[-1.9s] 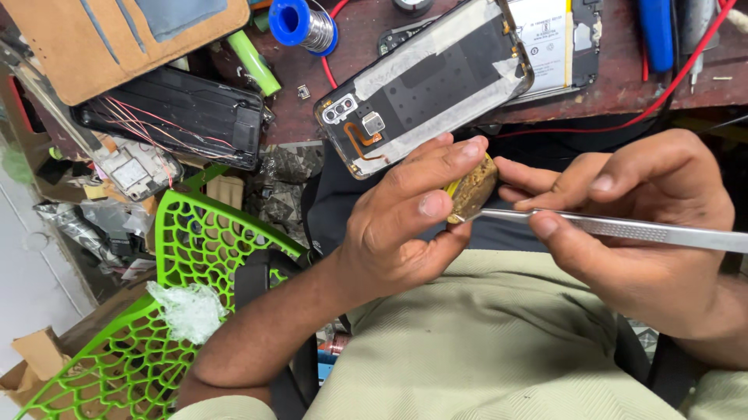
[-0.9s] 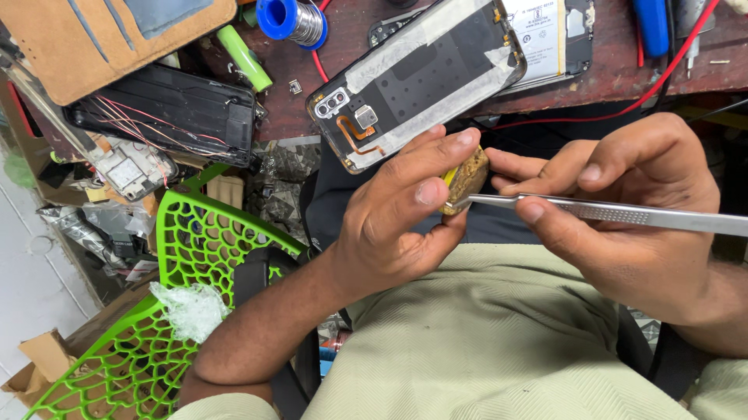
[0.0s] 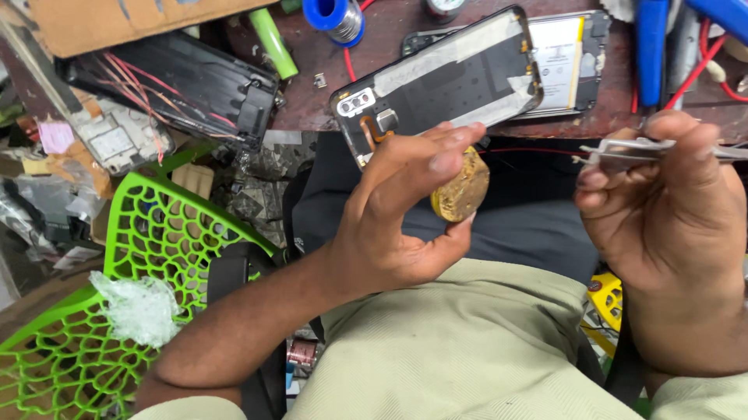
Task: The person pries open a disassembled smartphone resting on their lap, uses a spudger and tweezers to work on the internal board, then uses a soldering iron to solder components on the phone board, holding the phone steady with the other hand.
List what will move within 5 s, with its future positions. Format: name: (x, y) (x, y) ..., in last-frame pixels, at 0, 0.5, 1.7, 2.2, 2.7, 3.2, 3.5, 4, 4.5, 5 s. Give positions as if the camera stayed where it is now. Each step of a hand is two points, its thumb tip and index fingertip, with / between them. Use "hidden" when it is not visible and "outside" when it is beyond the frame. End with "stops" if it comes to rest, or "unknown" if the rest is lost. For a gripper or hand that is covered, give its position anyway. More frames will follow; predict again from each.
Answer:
yellow flux tin: (462, 187) (480, 214) (476, 210) (475, 208) (456, 176) (485, 190) (493, 203) (493, 205) stops
metal curved tweezers: (660, 150) (624, 271) (592, 300) (591, 294) (691, 161) (684, 124) (652, 189) (624, 169) (601, 168) (579, 174)
taped black phone back cover: (436, 82) (436, 82) (436, 82) (436, 82) (436, 82) (440, 91) (449, 114) (452, 116) (446, 117) (441, 117)
left hand: (466, 208)/(452, 150) (472, 259)/(448, 126) (471, 250)/(443, 144) (472, 249)/(440, 136) (440, 192)/(466, 129) (465, 206)/(500, 145) (486, 211)/(510, 160) (479, 210)/(507, 162) (471, 208)/(502, 168) (467, 211)/(495, 168)
right hand: (706, 155)/(664, 161) (577, 263)/(603, 245) (508, 265)/(531, 258) (513, 266)/(530, 254) (646, 141)/(646, 146) (605, 104)/(624, 83) (585, 109)/(614, 116) (566, 106)/(597, 122) (548, 101)/(579, 113) (530, 106)/(564, 123)

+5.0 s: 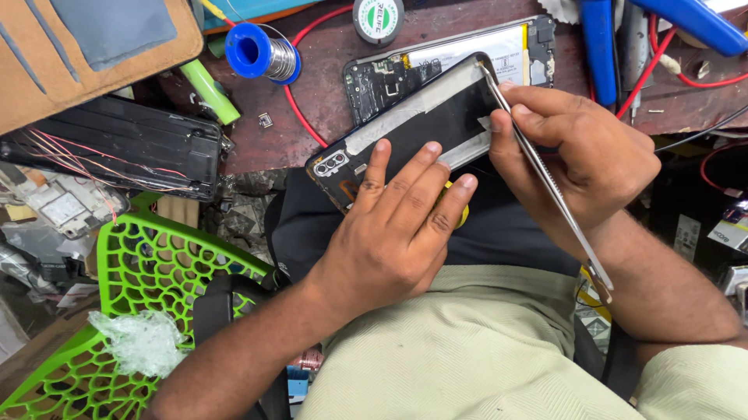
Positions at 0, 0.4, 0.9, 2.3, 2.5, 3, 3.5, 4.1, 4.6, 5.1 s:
yellow flux tin: (462, 213) (462, 214) (462, 214) (462, 211) (456, 205) (414, 160) (408, 151) (411, 152) (409, 146) (397, 136)
metal curved tweezers: (547, 178) (539, 179) (500, 176) (511, 180) (546, 179) (579, 157) (537, 225) (531, 240) (642, 190) (660, 185)
taped black phone back cover: (404, 131) (404, 132) (404, 130) (406, 131) (405, 127) (431, 122) stops
left hand: (444, 221)/(464, 177) (443, 222)/(465, 178) (443, 222)/(467, 177) (442, 227)/(470, 172) (442, 224)/(468, 162) (430, 192)/(411, 128) (417, 188)/(396, 138) (422, 186)/(407, 142) (423, 186)/(396, 131) (412, 180)/(375, 121)
right hand: (490, 112)/(526, 128) (487, 109)/(525, 124) (472, 114)/(491, 122) (484, 115)/(506, 126) (508, 114)/(540, 129) (532, 111)/(558, 112) (465, 203)/(483, 178) (450, 208)/(463, 189) (559, 170)/(581, 140) (596, 153)/(600, 135)

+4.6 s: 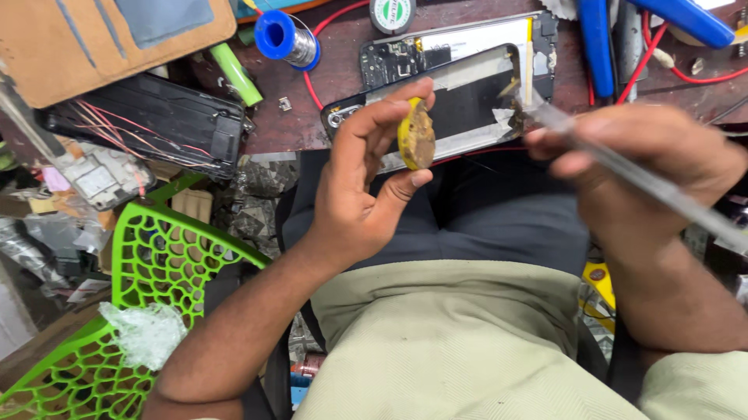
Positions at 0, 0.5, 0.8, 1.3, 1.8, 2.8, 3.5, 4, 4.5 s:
yellow flux tin: (416, 135) (404, 124) (406, 124) (406, 127) (407, 126) (410, 126) stops
metal curved tweezers: (637, 175) (658, 180) (578, 199) (564, 201) (620, 183) (566, 204) (550, 210) (551, 204) (602, 201)
left hand: (429, 175)/(404, 120) (419, 168)/(385, 110) (420, 166)/(387, 109) (417, 168)/(385, 110) (419, 170)/(386, 113) (423, 170)/(392, 111) unknown
right hand: (558, 158)/(579, 128) (596, 149)/(601, 132) (550, 154)/(570, 154) (531, 158)/(550, 160) (563, 142)/(563, 151) (539, 159)/(557, 163) (527, 157)/(537, 162) (527, 149)/(537, 153) (573, 149)/(596, 150)

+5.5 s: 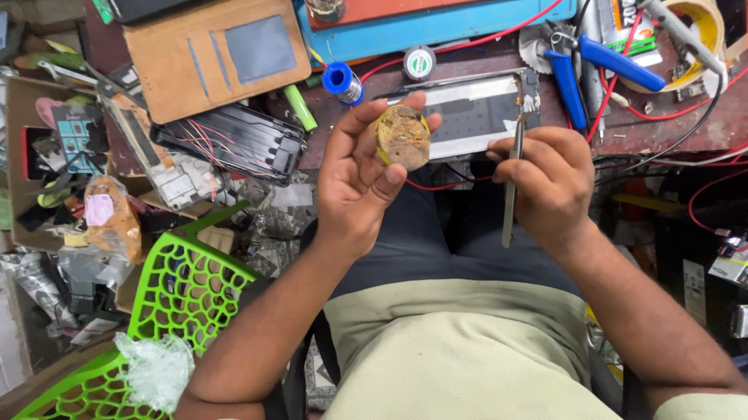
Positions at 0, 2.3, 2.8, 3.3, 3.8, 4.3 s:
yellow flux tin: (402, 138) outside outside outside outside hidden
metal curved tweezers: (512, 181) outside outside outside outside hidden
blue solder wire spool: (342, 84) (342, 84) (363, 94) (477, 193) (475, 217) (453, 203)
black soldering iron: hidden hidden outside (645, 149) (615, 133) (687, 141)
left hand: (403, 170)/(388, 113) (356, 103)/(310, 87) (359, 95)/(336, 91) (468, 211)/(465, 163) (490, 230)/(471, 188) (493, 194)/(484, 190)

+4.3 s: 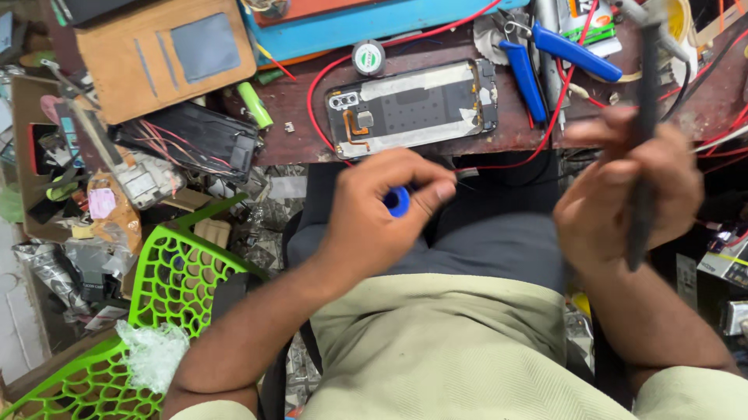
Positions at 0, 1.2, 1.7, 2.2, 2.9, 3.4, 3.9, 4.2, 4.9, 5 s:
blue solder wire spool: (397, 201) (429, 144) hidden hidden (430, 144) (434, 140) stops
black soldering iron: (645, 134) (580, 139) (555, 190) (546, 191) (543, 191) (551, 167) (542, 170) (539, 164) (557, 164) (571, 161)
left hand: (449, 189)/(442, 186) (445, 110)/(443, 103) (448, 111)/(445, 101) (447, 110)/(444, 101) (444, 109)/(444, 99) (440, 97)/(438, 95) (445, 94)/(442, 86) (444, 96)/(444, 86) (442, 97)/(441, 89) (440, 102)/(443, 90)
right hand: (611, 173)/(648, 147) (554, 127)/(607, 113) (514, 181)/(570, 181) (504, 171)/(555, 179) (503, 174)/(557, 183) (512, 152)/(565, 157) (499, 155)/(549, 157) (497, 152)/(545, 155) (512, 156)/(565, 160) (520, 163)/(573, 168)

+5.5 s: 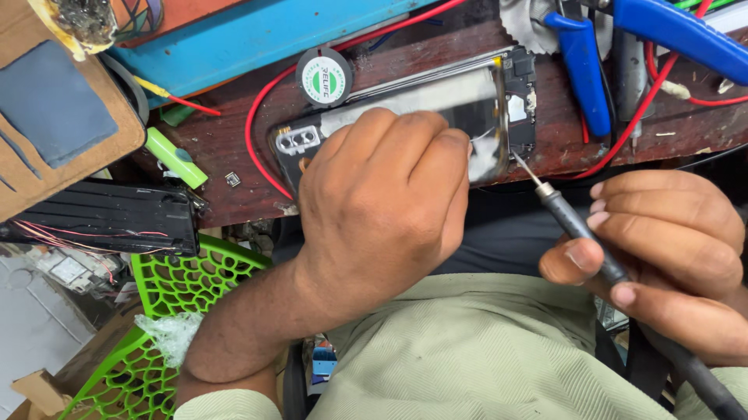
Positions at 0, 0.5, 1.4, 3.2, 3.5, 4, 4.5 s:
taped black phone back cover: (403, 107) (405, 85) (401, 97) (401, 97) (401, 97) (401, 97) (398, 103)
black soldering iron: (614, 274) (610, 231) (607, 227) (672, 166) (663, 162) (686, 139) (673, 116)
left hand: (460, 160)/(460, 142) (459, 139)/(464, 119) (461, 128)/(460, 113) outside outside (454, 156)/(427, 90) (399, 162)/(384, 116)
right hand: (569, 218)/(645, 264) (546, 183)/(638, 226) (535, 175)/(622, 216) (613, 120)/(701, 137) (603, 127)/(685, 141) (647, 102)/(689, 97) (565, 106)/(634, 129)

